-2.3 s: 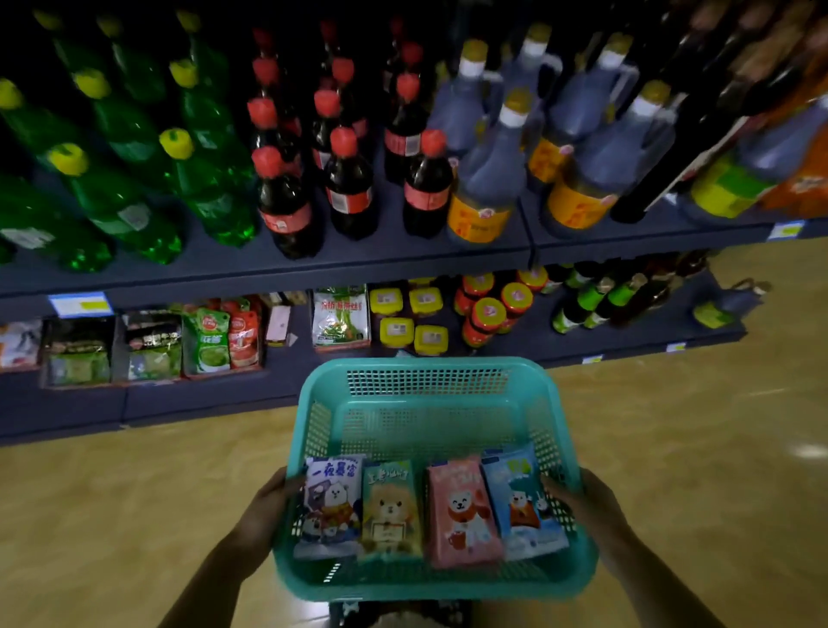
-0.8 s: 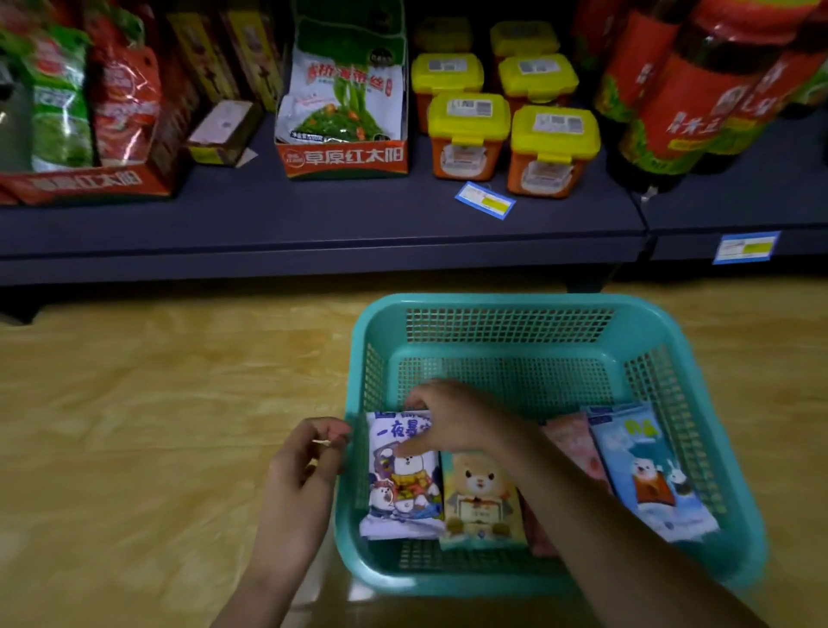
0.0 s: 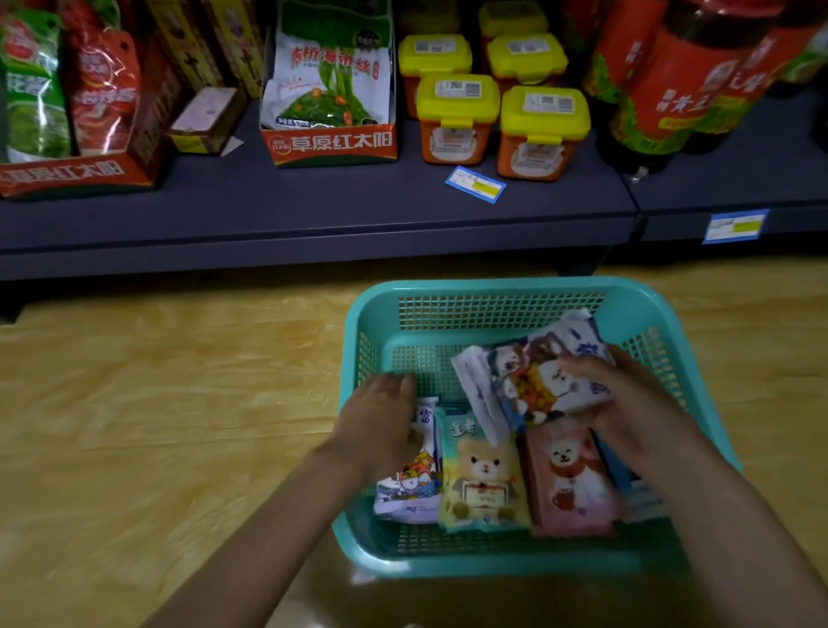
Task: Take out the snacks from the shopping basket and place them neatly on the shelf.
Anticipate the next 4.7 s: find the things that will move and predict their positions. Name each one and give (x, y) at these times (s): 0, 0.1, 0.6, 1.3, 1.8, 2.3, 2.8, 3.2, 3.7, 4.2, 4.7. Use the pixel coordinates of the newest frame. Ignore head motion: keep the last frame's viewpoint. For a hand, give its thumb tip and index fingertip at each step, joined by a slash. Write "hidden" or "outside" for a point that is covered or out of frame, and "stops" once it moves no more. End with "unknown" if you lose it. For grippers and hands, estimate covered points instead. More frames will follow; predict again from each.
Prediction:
stack of white-purple cartoon packets: (537, 378) (546, 391) (570, 425) (555, 425) (544, 379) hidden hidden hidden hidden hidden hidden
stack of white-purple cartoon packets: (409, 466) (409, 466) (411, 480) (404, 475) (352, 329) hidden hidden hidden hidden hidden hidden
left hand: (421, 417)/(415, 364) (432, 441)/(420, 385) (422, 478)/(407, 439) (408, 462)/(400, 415) (336, 326)/(345, 318) unknown
right hand: (554, 369)/(541, 343) (564, 386)/(553, 362) (586, 403)/(567, 392) (567, 400)/(544, 394) (541, 331)/(522, 344) unknown

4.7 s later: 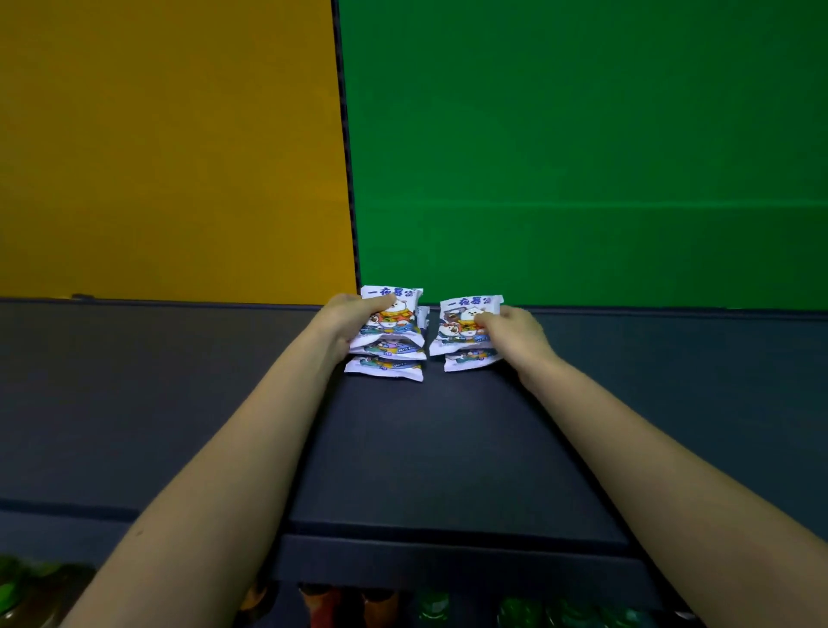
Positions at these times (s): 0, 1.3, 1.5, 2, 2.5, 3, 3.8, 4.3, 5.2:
stack of white-purple cartoon packets: (388, 331) (406, 340) stops
left hand: (400, 297)/(379, 312) outside outside unknown

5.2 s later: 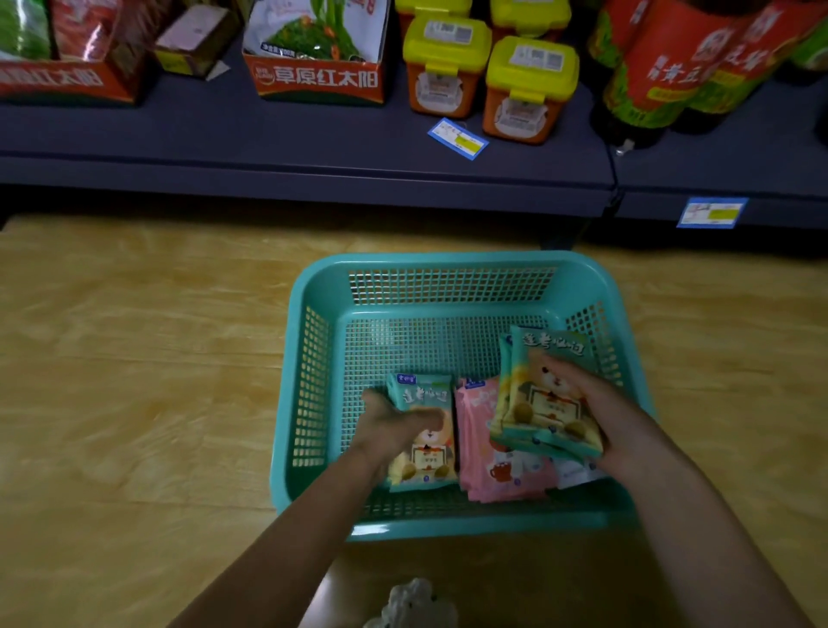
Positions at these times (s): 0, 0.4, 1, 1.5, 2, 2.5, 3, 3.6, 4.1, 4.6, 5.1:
stack of green-yellow bear packets: (547, 395) (537, 277) hidden hidden hidden hidden hidden hidden hidden hidden hidden
stack of green-yellow bear packets: (422, 433) (309, 281) hidden hidden hidden hidden hidden hidden hidden hidden hidden
left hand: (446, 417)/(404, 398) (326, 266)/(336, 255) unknown
right hand: (536, 361)/(528, 357) (525, 235)/(516, 222) unknown

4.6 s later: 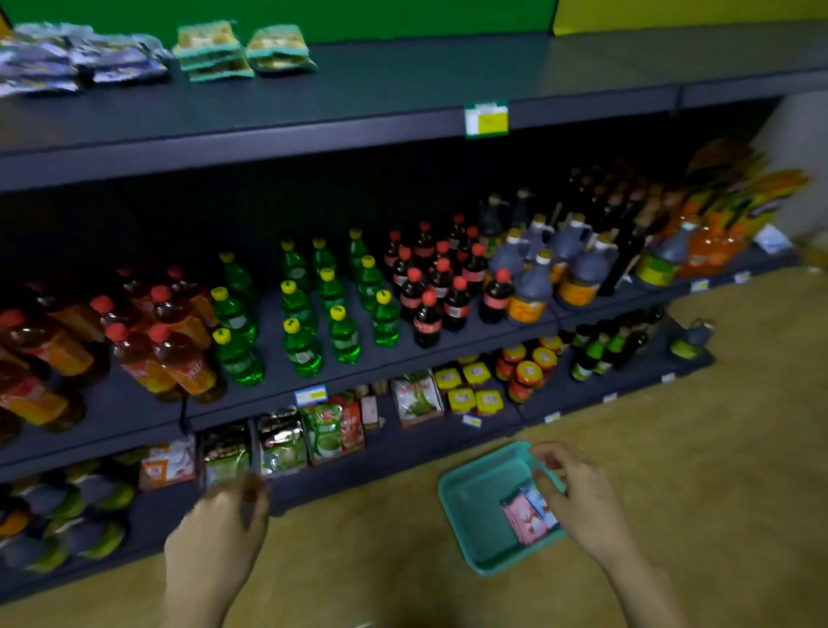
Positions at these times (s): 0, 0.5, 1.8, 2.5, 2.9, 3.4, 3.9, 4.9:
stack of pink polar bear packets: (524, 517) (524, 517) (524, 517) (521, 518) (534, 504) (566, 497) (551, 478) (654, 317)
stack of pink polar bear packets: hidden hidden hidden hidden (522, 523) (521, 516) (501, 491) (506, 393)
left hand: (271, 485)/(268, 486) (525, 510)/(513, 510) (494, 524)/(495, 524) (503, 530)/(501, 529) (517, 522)/(516, 528) (534, 518)/(519, 517) (517, 491)/(492, 481) (539, 377)/(505, 365)
right hand: (534, 479)/(525, 458) (711, 495)/(693, 478) (516, 514)/(520, 491) (515, 523)/(525, 500) (527, 505)/(531, 499) (566, 495)/(560, 491) (549, 475)/(545, 468) (639, 312)/(620, 299)

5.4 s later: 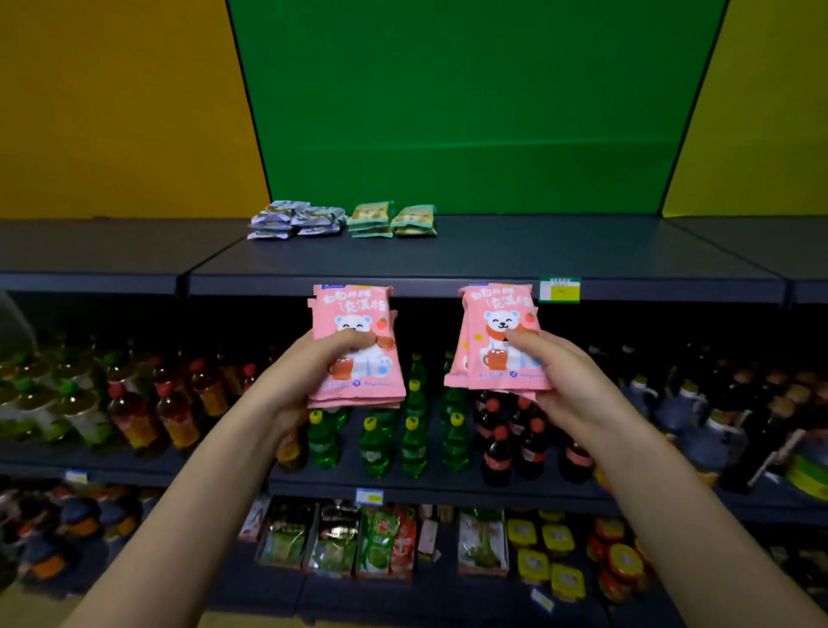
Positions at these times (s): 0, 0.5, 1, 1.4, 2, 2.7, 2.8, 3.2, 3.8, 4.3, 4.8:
stack of pink polar bear packets: (498, 338) (515, 211) (516, 216) (513, 223) stops
stack of pink polar bear packets: (354, 346) (445, 216) (471, 213) (473, 217) (467, 220) stops
left hand: (372, 342)/(380, 341) (457, 213)/(457, 214) (481, 201)/(478, 210) (468, 200)/(452, 200) (411, 296)/(406, 298) (472, 604)/(468, 608) outside outside outside outside outside
right hand: (502, 336)/(488, 331) (516, 208)/(512, 211) (512, 210)/(512, 216) (521, 209)/(530, 220) (566, 279)/(556, 274) outside outside outside outside outside outside

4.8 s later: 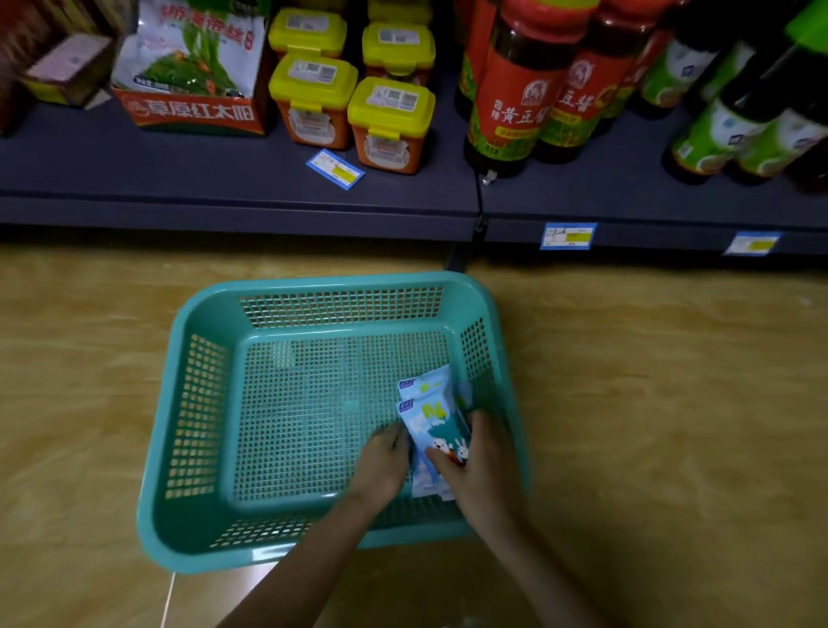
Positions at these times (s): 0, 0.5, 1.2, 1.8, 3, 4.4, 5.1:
stack of light blue cartoon packets: (435, 433) (581, 420) (563, 368) hidden hidden hidden hidden
stack of light blue cartoon packets: hidden (451, 438) (412, 385) hidden hidden hidden hidden
left hand: (404, 431)/(410, 438) (480, 449)/(431, 435) (430, 398)/(412, 355) unknown
right hand: (425, 450)/(460, 422) (557, 425)/(546, 416) (551, 378)/(531, 349) unknown

